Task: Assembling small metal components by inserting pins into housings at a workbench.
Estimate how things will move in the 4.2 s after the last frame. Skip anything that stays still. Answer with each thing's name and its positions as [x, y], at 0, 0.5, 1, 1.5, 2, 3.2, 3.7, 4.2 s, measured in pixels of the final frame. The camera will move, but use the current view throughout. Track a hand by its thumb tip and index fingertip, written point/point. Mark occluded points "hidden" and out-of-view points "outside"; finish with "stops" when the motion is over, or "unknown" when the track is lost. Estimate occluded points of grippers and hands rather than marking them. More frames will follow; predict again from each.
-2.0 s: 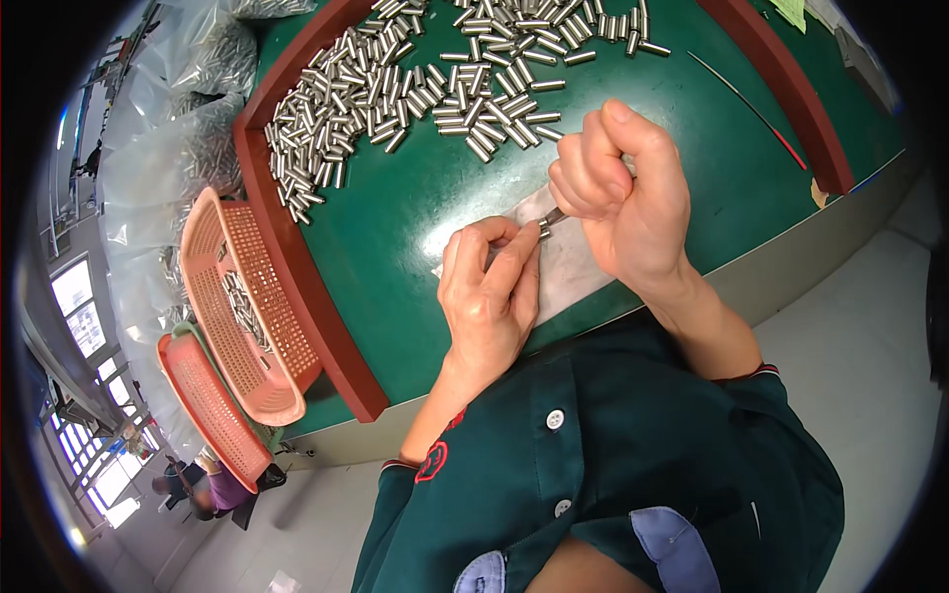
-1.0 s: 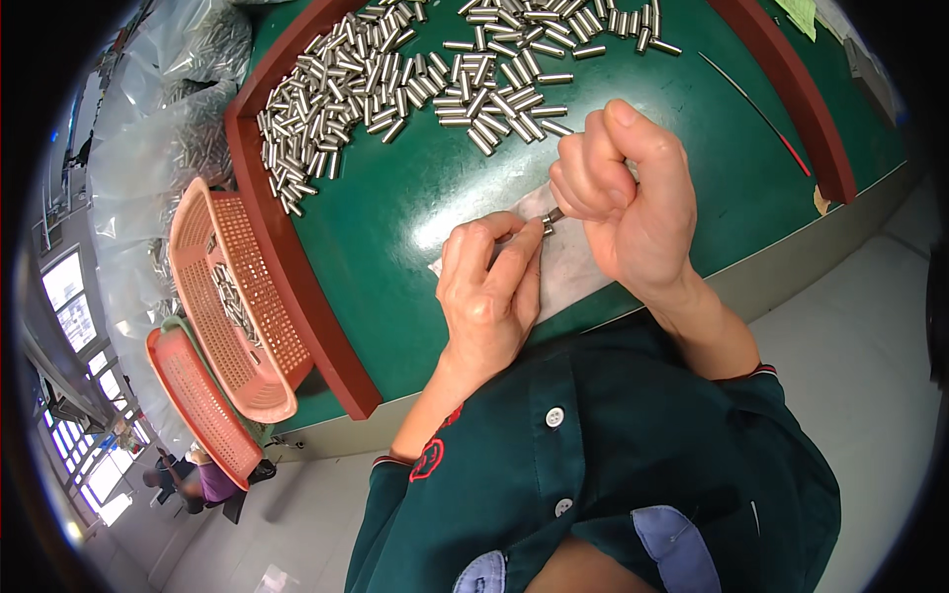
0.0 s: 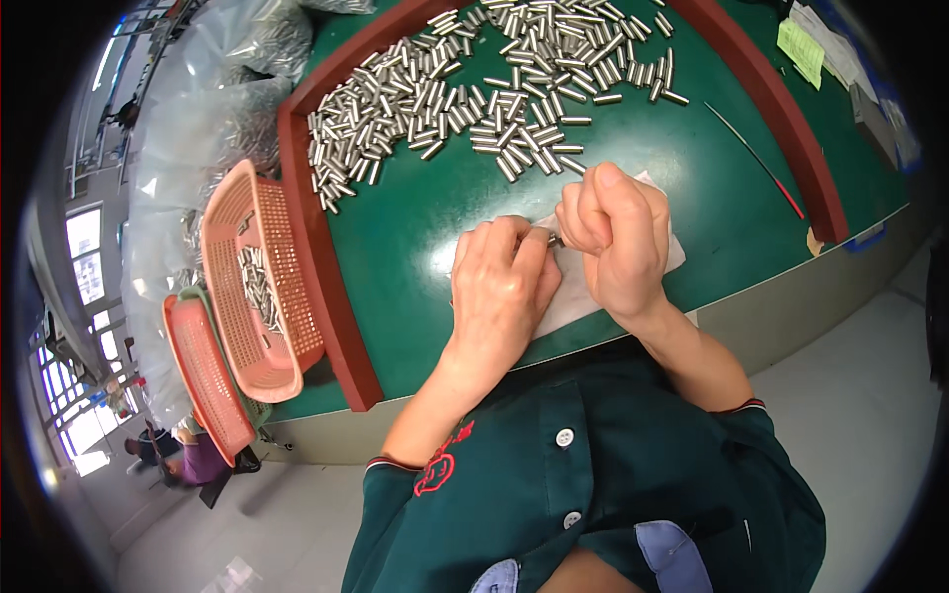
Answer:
slim metal hand tool: hidden hidden hidden [564, 240] [568, 242] [548, 239] [571, 234] [592, 230]
small steel cylinder: hidden hidden hidden [494, 187] [546, 251] [550, 255] [549, 254] hidden
left hand: [536, 256]/[541, 236] [229, 301]/[211, 300] [500, 174]/[479, 170] [490, 205]/[481, 203] [530, 264]/[525, 258] [534, 268]/[529, 262] [534, 265]/[531, 259] [463, 187]/[475, 192]
right hand: [600, 167]/[606, 239] [597, 166]/[603, 238] [607, 165]/[613, 234] [610, 162]/[618, 230] [621, 151]/[630, 227] [595, 157]/[604, 236] [567, 191]/[580, 251] [673, 149]/[669, 226]

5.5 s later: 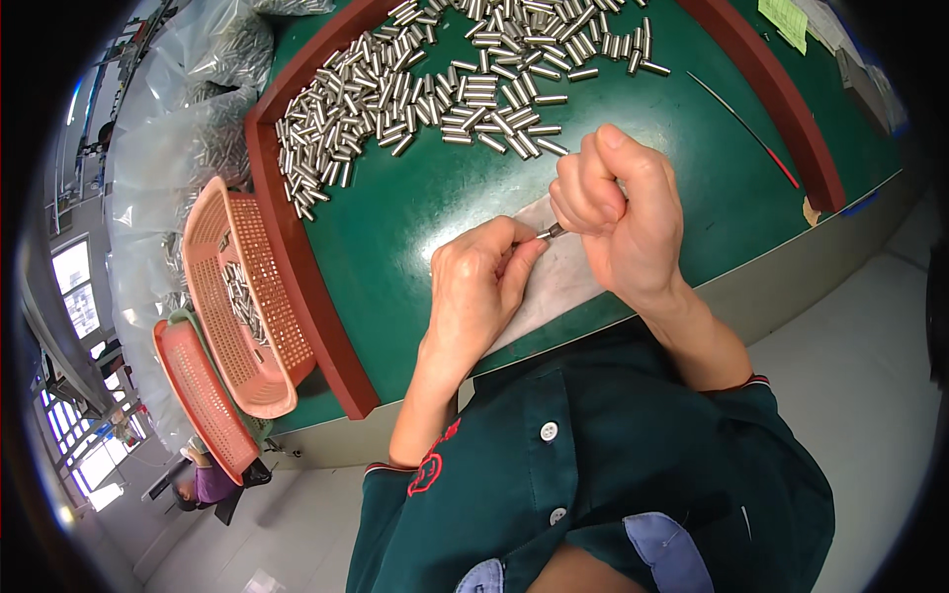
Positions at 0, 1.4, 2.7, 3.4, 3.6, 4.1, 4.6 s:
slim metal hand tool: [558, 230] [575, 221] [572, 229] [558, 229] [556, 228] hidden hidden
small steel cylinder: hidden hidden [545, 236] [549, 240] [549, 240] [549, 245] [476, 229]
left hand: [533, 246]/[520, 248] [476, 179]/[477, 180] [533, 249]/[521, 247] [534, 252]/[523, 254] [534, 253]/[523, 255] [535, 254]/[526, 257] [464, 239]/[466, 230]
right hand: [600, 134]/[617, 212] [653, 129]/[653, 203] [629, 128]/[637, 208] [613, 125]/[620, 213] [609, 125]/[617, 213] [574, 159]/[596, 247] [593, 172]/[607, 236]

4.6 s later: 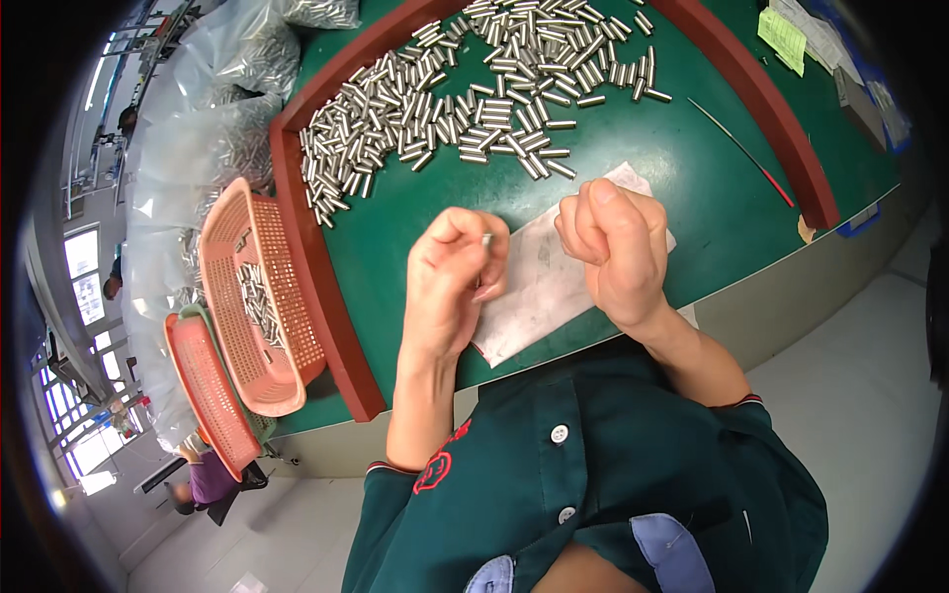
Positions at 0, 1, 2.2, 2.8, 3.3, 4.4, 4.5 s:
slim metal hand tool: hidden [568, 242] [539, 238] [531, 234] [529, 230] [570, 233] [573, 234]
left hand: [475, 249]/[477, 241] [529, 277]/[518, 253] [528, 263]/[523, 258] [528, 267]/[521, 264] [529, 269]/[522, 265] [459, 167]/[457, 173] [478, 155]/[463, 151]
right hand: [593, 190]/[606, 249] [613, 156]/[616, 230] [584, 143]/[594, 220] [587, 143]/[595, 220] [587, 147]/[597, 226] [648, 148]/[648, 222] [644, 148]/[645, 223]

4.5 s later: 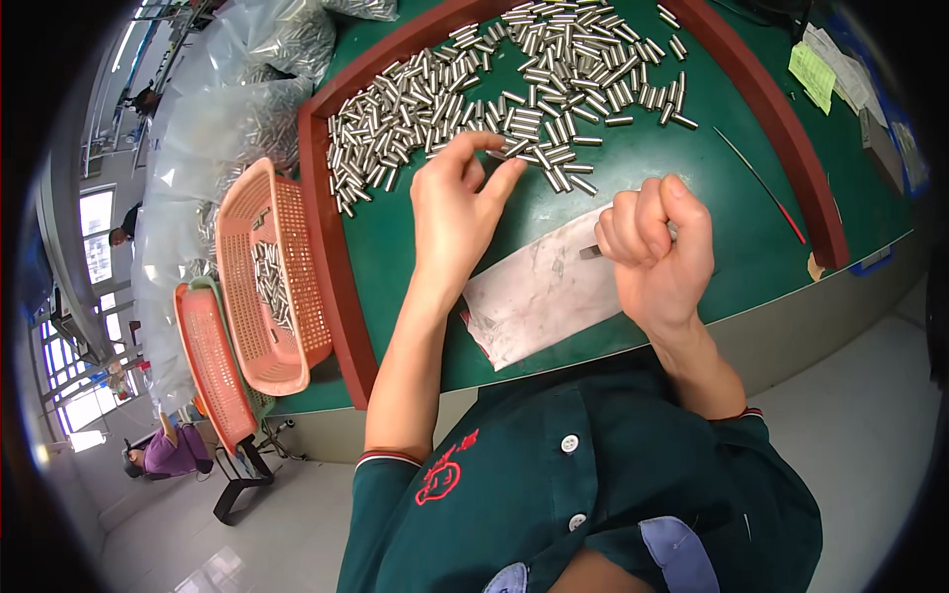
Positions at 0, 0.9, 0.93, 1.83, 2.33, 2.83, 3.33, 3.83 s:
slim metal hand tool: [592, 252] [595, 251] [595, 251] [579, 255] [575, 253] [581, 261] [586, 267] [571, 261]
small steel cylinder: hidden [557, 266] [560, 271] [565, 267] [568, 268] [569, 271] [418, 260] hidden
small steel cylinder: hidden [490, 213] [487, 214] [372, 298] stops
left hand: [507, 164]/[492, 158] [568, 277]/[538, 276] [566, 278]/[540, 275] [552, 278]/[542, 275] [555, 279]/[547, 275] [554, 279]/[547, 280] [402, 277]/[394, 275] [317, 312]/[307, 296]

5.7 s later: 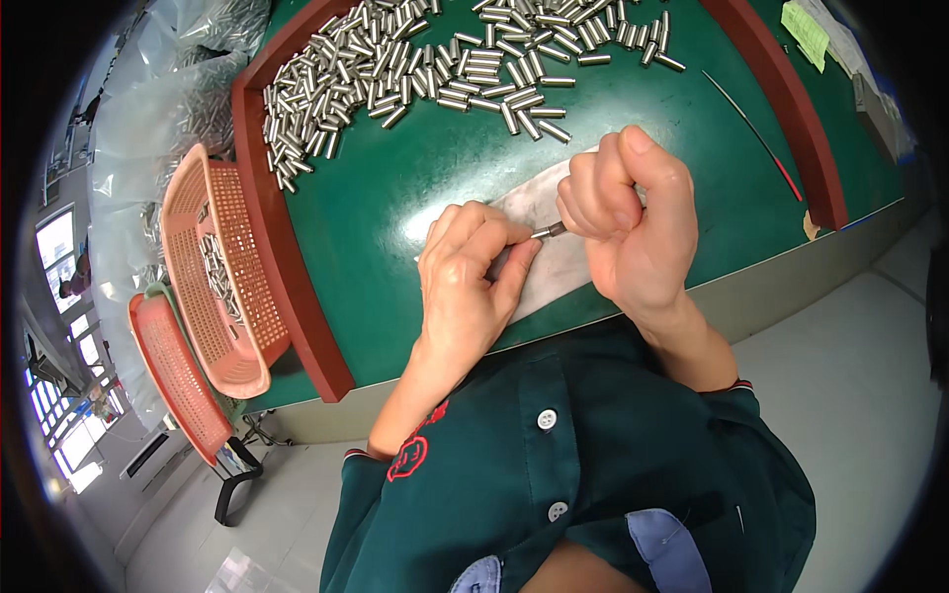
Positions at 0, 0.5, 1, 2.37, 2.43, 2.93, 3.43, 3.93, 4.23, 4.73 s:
slim metal hand tool: [558, 228] [554, 228] hidden [611, 213] [606, 210] [583, 220] [576, 218] [570, 216] [567, 215] [601, 218]
small steel cylinder: hidden hidden hidden [538, 201] [550, 224] [550, 223] [550, 225] [551, 229] [546, 228] hidden
left hand: [525, 246]/[518, 238] [521, 245]/[518, 239] [529, 247]/[521, 243] [522, 206]/[509, 196] [535, 232]/[522, 223] [533, 237]/[521, 235] [534, 238]/[522, 236] [537, 240]/[526, 240] [534, 239]/[526, 231] [504, 166]/[504, 148]
right hand: [633, 128]/[632, 217] [629, 128]/[627, 215] [583, 168]/[591, 255] [708, 133]/[693, 216] [700, 124]/[687, 210] [650, 122]/[652, 208] unknown

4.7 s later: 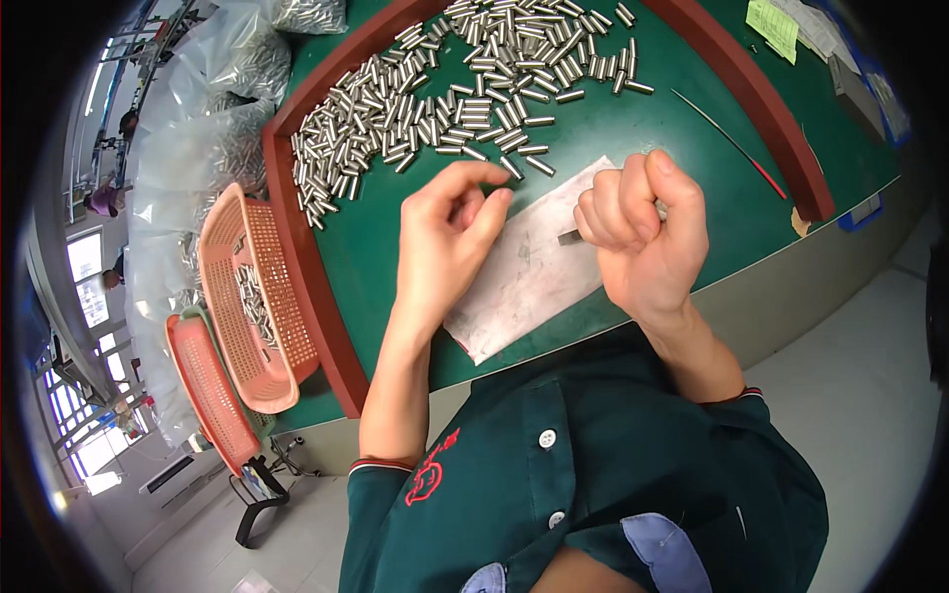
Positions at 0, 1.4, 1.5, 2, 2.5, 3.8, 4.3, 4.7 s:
slim metal hand tool: [569, 237] [549, 233] [548, 233] [552, 233] [556, 233] [591, 231] [566, 241] [561, 239]
small steel cylinder: [510, 168] [541, 244] [542, 245] [544, 246] [538, 250] hidden hidden hidden
small steel cylinder: [534, 150] [534, 150] [534, 150] [534, 150] [534, 150] [549, 248] stops
small steel cylinder: [540, 165] [540, 165] [540, 165] [540, 165] [540, 165] [573, 205] hidden hidden
left hand: [497, 201]/[495, 185] [532, 258]/[519, 255] [530, 258]/[519, 256] [536, 260]/[523, 260] [526, 263]/[517, 257] [537, 258]/[528, 250] stops
right hand: [653, 154]/[650, 231] [591, 135]/[603, 214] [590, 135]/[602, 214] [579, 161]/[594, 238] [628, 148]/[627, 224] [660, 145]/[654, 224] [614, 147]/[622, 223] [606, 142]/[616, 221]

